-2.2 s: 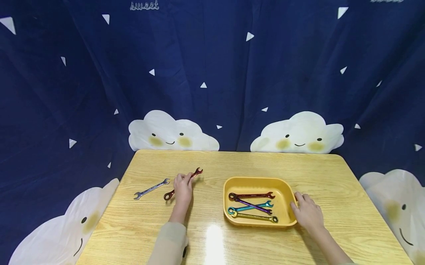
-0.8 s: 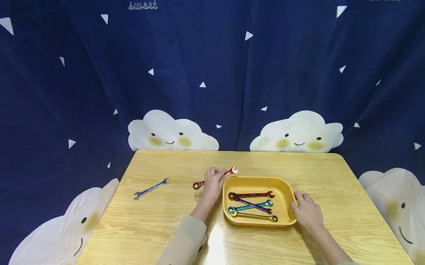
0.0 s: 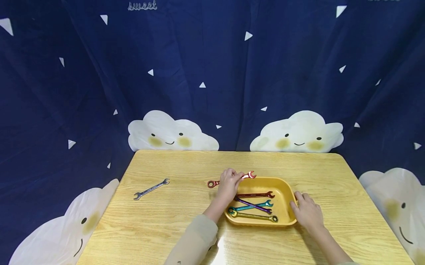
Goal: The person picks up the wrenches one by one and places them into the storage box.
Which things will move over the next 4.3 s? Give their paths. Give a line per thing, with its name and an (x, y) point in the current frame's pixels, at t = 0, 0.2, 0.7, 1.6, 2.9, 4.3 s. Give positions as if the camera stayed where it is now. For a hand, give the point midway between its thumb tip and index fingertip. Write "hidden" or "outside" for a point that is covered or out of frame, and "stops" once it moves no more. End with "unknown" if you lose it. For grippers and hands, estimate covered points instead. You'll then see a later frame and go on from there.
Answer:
red combination wrench: (232, 180) (236, 180) (244, 182) (250, 186) (250, 192) (248, 194)
left hand: (246, 177) (251, 178) (259, 180) (265, 185) (264, 189) (261, 191)

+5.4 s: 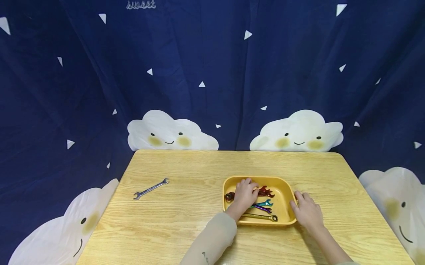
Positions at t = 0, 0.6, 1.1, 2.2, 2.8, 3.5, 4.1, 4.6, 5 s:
left hand: (261, 188) (256, 185) (248, 181) (222, 176) (207, 175) (192, 177) (182, 178) (174, 180) (167, 181)

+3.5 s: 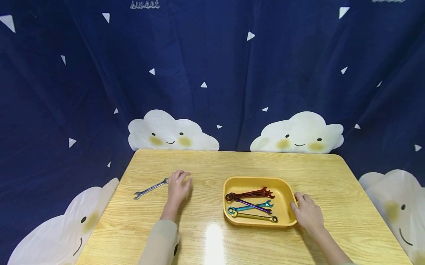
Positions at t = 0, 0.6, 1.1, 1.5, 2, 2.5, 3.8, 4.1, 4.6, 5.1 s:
left hand: (193, 177) (183, 178) (175, 180) (168, 181) (163, 183) stops

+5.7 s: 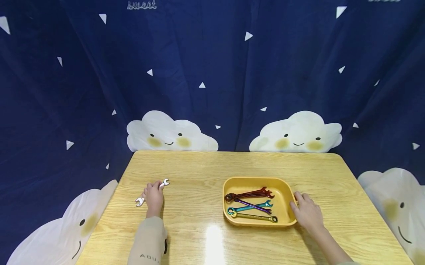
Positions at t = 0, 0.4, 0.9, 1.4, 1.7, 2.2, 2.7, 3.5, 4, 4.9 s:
silver open-end wrench: (153, 191) (154, 192) (157, 192) (163, 190) (165, 189) (173, 184) (182, 181) (197, 179) (208, 178) (225, 180)
left hand: (165, 184) (166, 184) (169, 184) (174, 182) (177, 181) (185, 177) (194, 174) (209, 173) (220, 174) (238, 177)

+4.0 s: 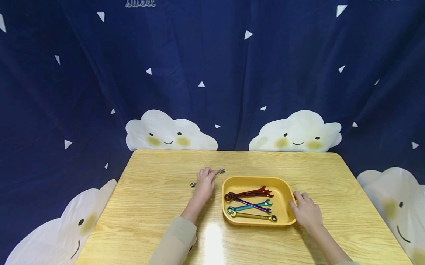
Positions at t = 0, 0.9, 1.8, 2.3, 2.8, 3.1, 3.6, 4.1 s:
silver open-end wrench: (208, 177) (224, 180) (239, 181) (246, 188) (251, 197) (252, 201) stops
left hand: (220, 173) (237, 177) (253, 179) (260, 187) (264, 197) (267, 201) (266, 205) (264, 206)

